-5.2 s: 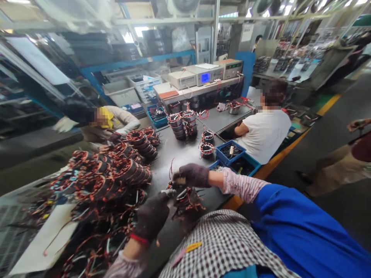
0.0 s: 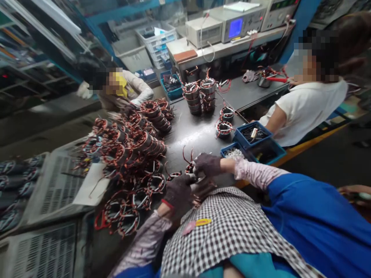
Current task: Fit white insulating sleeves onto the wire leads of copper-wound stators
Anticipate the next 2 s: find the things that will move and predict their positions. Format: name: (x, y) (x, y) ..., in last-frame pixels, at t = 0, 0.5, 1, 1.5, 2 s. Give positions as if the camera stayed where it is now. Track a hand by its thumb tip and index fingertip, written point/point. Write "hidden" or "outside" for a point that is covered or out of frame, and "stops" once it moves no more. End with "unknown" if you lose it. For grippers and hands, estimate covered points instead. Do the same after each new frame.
copper-wound stator: (198, 179) (199, 181) (192, 186) (198, 180) (196, 183)
left hand: (195, 185)/(197, 180) (189, 184)/(191, 179) (190, 185)/(193, 180) (189, 184)/(188, 188) (187, 173)/(185, 178)
right hand: (197, 174)/(198, 174) (191, 168)/(190, 171) (188, 170)/(187, 171) (189, 169)/(187, 168) (191, 171)/(189, 172)

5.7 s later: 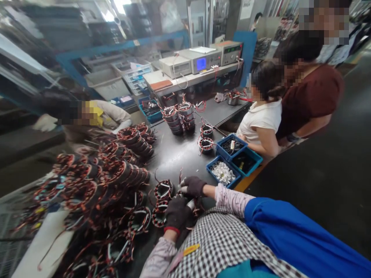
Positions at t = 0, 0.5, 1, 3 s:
left hand: (189, 202)/(188, 202) (189, 201)/(188, 204) (187, 208)/(188, 201) (174, 195)/(173, 200)
right hand: (179, 192)/(179, 193) (171, 189)/(176, 192) (194, 191)/(195, 184) (184, 196)/(181, 186)

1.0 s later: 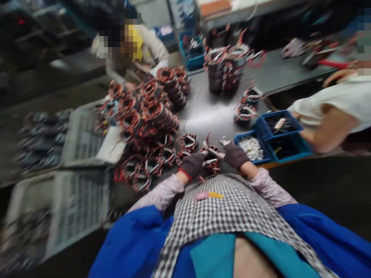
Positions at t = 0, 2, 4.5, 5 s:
copper-wound stator: (211, 159) (202, 163) (203, 155) (205, 156)
left hand: (205, 163)/(207, 158) (200, 148)/(197, 153) (217, 169)/(215, 166) (216, 167)/(214, 164)
right hand: (216, 153)/(218, 147) (205, 154)/(204, 144) (207, 146)/(204, 143) (222, 144)/(220, 145)

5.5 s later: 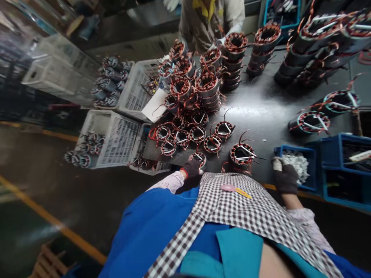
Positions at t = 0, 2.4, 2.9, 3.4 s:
copper-wound stator: (198, 161) hidden hidden (198, 150)
left hand: (202, 172)/(205, 167) (232, 160)/(235, 158) unknown
right hand: (276, 160)/(270, 160) (239, 149)/(246, 151) (241, 149)/(235, 150) (242, 153)/(239, 150)

